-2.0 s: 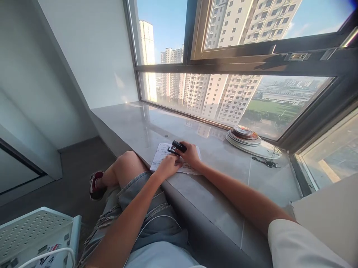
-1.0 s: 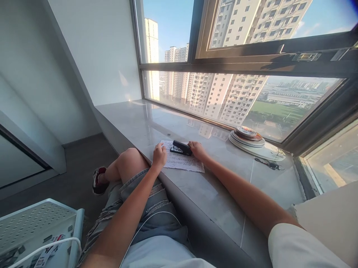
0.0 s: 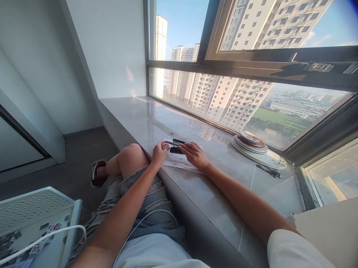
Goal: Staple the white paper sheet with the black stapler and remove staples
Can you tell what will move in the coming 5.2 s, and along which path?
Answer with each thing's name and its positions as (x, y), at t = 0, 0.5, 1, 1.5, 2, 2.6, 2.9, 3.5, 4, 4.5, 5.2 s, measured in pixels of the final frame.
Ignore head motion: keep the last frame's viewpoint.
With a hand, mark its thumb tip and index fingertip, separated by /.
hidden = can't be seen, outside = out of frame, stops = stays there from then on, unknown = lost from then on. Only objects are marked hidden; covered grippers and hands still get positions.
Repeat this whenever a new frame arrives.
black stapler: (177, 146) (184, 146) (179, 146) (180, 145) (183, 149) (185, 148) (182, 147) stops
silver staple strip: hidden (172, 133) (172, 133) (172, 133) (172, 133) (168, 138) (166, 141) (170, 146) (170, 147) (167, 148) (163, 141)
left hand: (168, 144)/(166, 141) (170, 145)/(169, 141) (182, 151)/(180, 141) (182, 148)/(178, 141) (171, 132)/(173, 130) (172, 134)/(172, 133) (166, 142)/(169, 138) (171, 148)/(173, 147) (171, 149)/(173, 147) (167, 149)/(169, 147) (165, 144)/(165, 140)
right hand: (185, 152)/(177, 149) (183, 147)/(184, 141) (180, 154)/(175, 152) (186, 148)/(182, 146) (200, 142)/(198, 140) (192, 143)/(188, 141) (183, 149)/(180, 142) stops

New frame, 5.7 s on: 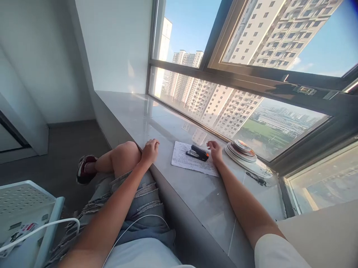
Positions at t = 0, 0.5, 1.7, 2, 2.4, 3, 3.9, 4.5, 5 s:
black stapler: (198, 153) (198, 153) (198, 153) (182, 153) (195, 142) (196, 143) (199, 145) stops
left hand: (157, 144)/(160, 145) (139, 141)/(142, 142) (167, 147)/(163, 143) (172, 146)/(172, 142) (174, 147)/(175, 148) (174, 148)/(174, 146) (175, 152)/(177, 149) stops
right hand: (208, 142)/(205, 144) (187, 143)/(185, 140) (196, 148)/(191, 143) (181, 154)/(180, 145) (197, 143)/(195, 137) (199, 143)/(195, 138) (200, 143)/(197, 140) (199, 140)/(194, 143) (201, 140)/(197, 144)

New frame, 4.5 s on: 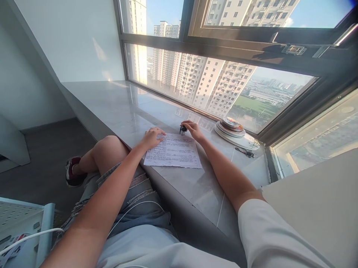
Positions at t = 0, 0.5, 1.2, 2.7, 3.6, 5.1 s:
black stapler: (183, 129) (186, 130) (186, 130) hidden (188, 111) (164, 138)
left hand: (162, 139)/(166, 135) (162, 139)/(165, 135) (162, 138)/(165, 135) (163, 139)/(165, 137) (164, 139)/(166, 138) (154, 134)/(157, 135)
right hand: (185, 123)/(180, 127) (187, 123)/(184, 127) (186, 127)/(182, 125) (183, 128)/(181, 126) (188, 116)/(189, 105) (165, 142)/(164, 132)

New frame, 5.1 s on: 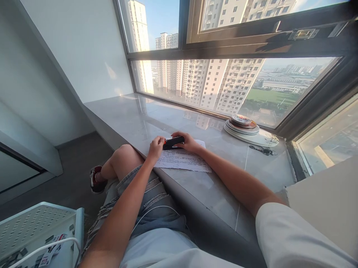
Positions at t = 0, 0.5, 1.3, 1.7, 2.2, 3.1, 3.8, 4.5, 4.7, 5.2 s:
left hand: (163, 139)/(167, 140) (163, 140)/(165, 139) (165, 139)/(168, 142) (170, 140)/(168, 137) (180, 143)/(178, 141) (159, 138)/(161, 135) (163, 135)/(165, 135) (156, 134)/(158, 136) (156, 136)/(158, 136) (161, 138)/(163, 136)
right hand: (175, 146)/(172, 137) (180, 146)/(178, 141) (185, 149)/(181, 142) (179, 137)/(181, 127) (174, 139)/(179, 134) (179, 150)/(167, 146) (170, 144)/(169, 138) (194, 129)/(192, 128) (198, 131)/(194, 129) (189, 128)/(187, 129)

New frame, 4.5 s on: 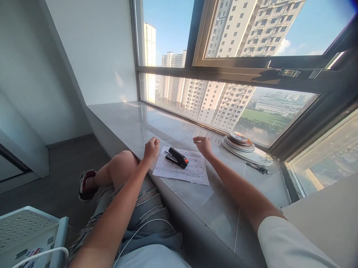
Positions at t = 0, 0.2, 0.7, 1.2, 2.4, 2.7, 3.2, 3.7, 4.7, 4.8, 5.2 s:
left hand: (159, 142)/(160, 145) (157, 144)/(159, 145) (162, 147)/(165, 145) (166, 142)/(169, 141) (164, 152)/(165, 151) (166, 154)/(167, 154) (166, 155)/(167, 153) (165, 154)/(165, 151) (165, 154)/(165, 151) (165, 155)/(165, 151) (165, 150)/(161, 145)
right hand: (195, 141)/(192, 140) (198, 144)/(194, 141) (191, 141)/(188, 141) (174, 158)/(174, 154) (174, 158)/(174, 155) stops

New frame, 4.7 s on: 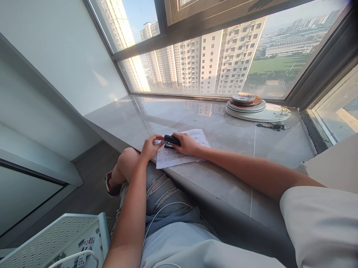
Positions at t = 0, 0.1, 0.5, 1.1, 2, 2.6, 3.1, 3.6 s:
black stapler: (172, 141) (172, 141) (171, 142) (165, 147) (165, 147) (165, 147) (165, 147) hidden
silver staple strip: hidden hidden (153, 139) (170, 136) (165, 140) (164, 141) (164, 141) (160, 142)
left hand: (164, 142)/(164, 138) (165, 142)/(164, 138) (161, 138)/(156, 134) (170, 140)/(161, 132) (170, 146)/(157, 137) (168, 146)/(157, 138) (168, 145)/(156, 138) (163, 147)/(153, 139)
right hand: (173, 145)/(172, 141) (173, 145)/(172, 141) (173, 145)/(172, 142) (174, 138)/(171, 131) (170, 143)/(167, 139) stops

